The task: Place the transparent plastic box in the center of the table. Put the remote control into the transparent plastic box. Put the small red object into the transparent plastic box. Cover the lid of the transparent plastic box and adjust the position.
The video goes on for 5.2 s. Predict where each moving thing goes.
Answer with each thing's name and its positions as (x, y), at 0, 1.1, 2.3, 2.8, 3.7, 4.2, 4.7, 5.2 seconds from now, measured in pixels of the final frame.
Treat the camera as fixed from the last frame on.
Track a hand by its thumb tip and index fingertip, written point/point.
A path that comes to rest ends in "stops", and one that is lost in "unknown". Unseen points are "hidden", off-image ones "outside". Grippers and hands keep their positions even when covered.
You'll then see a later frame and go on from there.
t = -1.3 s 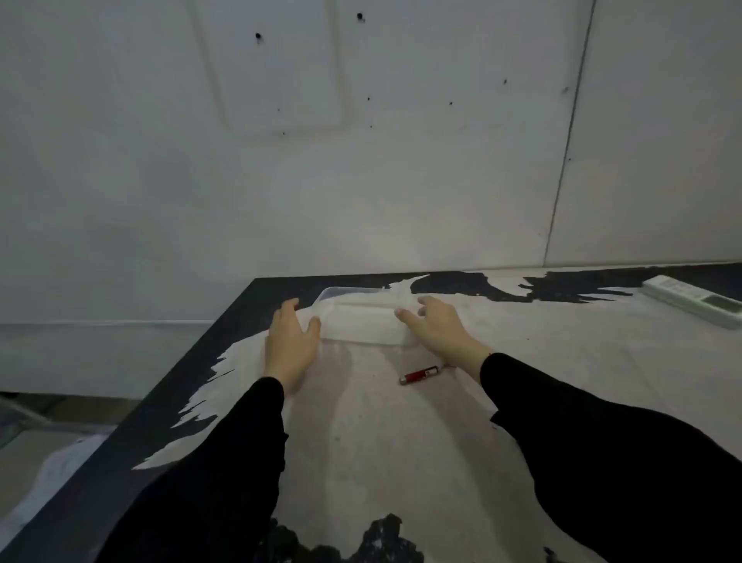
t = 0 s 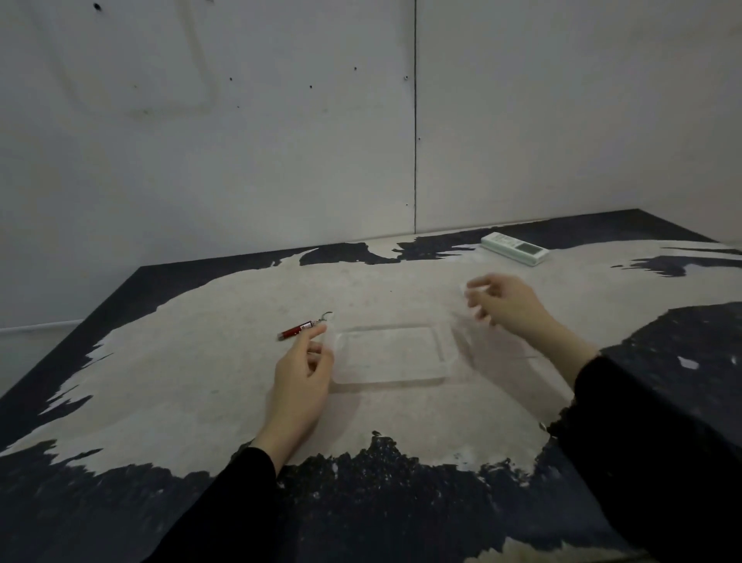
transparent plastic lid: hidden hidden (509, 313) (509, 313) (512, 317) (412, 308) (385, 334) (386, 337)
white remote control: (515, 247) (415, 296) (396, 331) stops
small red keychain laser pointer: (297, 330) (297, 330) (297, 326) (383, 314) (373, 357) stops
left hand: (328, 343)/(330, 324) (334, 346)/(334, 326) (295, 322)/(297, 324) (390, 317)/(392, 313) (347, 323)/(346, 301) (330, 314)/(333, 305) (330, 325)/(331, 307) (331, 332)/(329, 307)
right hand: (467, 292)/(468, 287) (442, 308)/(432, 290) (430, 320)/(422, 307) (432, 322)/(423, 303) (493, 318)/(543, 294) (438, 304)/(413, 282) (395, 362)/(381, 350) (398, 341)/(401, 305)

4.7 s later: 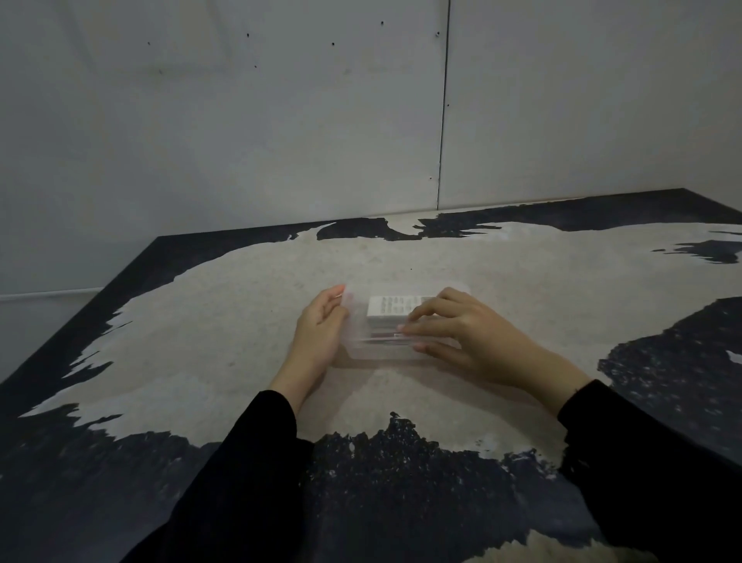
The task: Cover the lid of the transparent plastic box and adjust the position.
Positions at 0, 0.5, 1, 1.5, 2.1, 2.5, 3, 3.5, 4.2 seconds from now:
transparent plastic box: (403, 333) (403, 333) (403, 333) (403, 333) (403, 333) (412, 334) (411, 333) (322, 327) (190, 248)
transparent plastic lid: (406, 313) (405, 317) (406, 318) (402, 315) (409, 316) (413, 316) (411, 317) (320, 313) (186, 238)
white remote control: (403, 308) (403, 308) (403, 308) (403, 308) (403, 308) (415, 307) (414, 311) (329, 307) (201, 240)
small red keychain laser pointer: (385, 337) (385, 337) (385, 337) (385, 337) (385, 337) (399, 334) (399, 340) (306, 334) (183, 253)
left hand: (346, 301)/(347, 283) (347, 308)/(345, 283) (385, 299)/(375, 271) (378, 306)/(375, 281) (385, 300)/(388, 277) (390, 313)/(348, 281) (401, 325)/(351, 289) (283, 319)/(257, 297) (162, 251)/(152, 244)
right hand: (414, 343)/(399, 330) (418, 321)/(421, 283) (414, 329)/(422, 285) (391, 316)/(402, 277) (424, 284)/(416, 276) (431, 314)/(453, 279) (434, 318)/(449, 287) (377, 319)/(368, 308) (226, 240)/(226, 243)

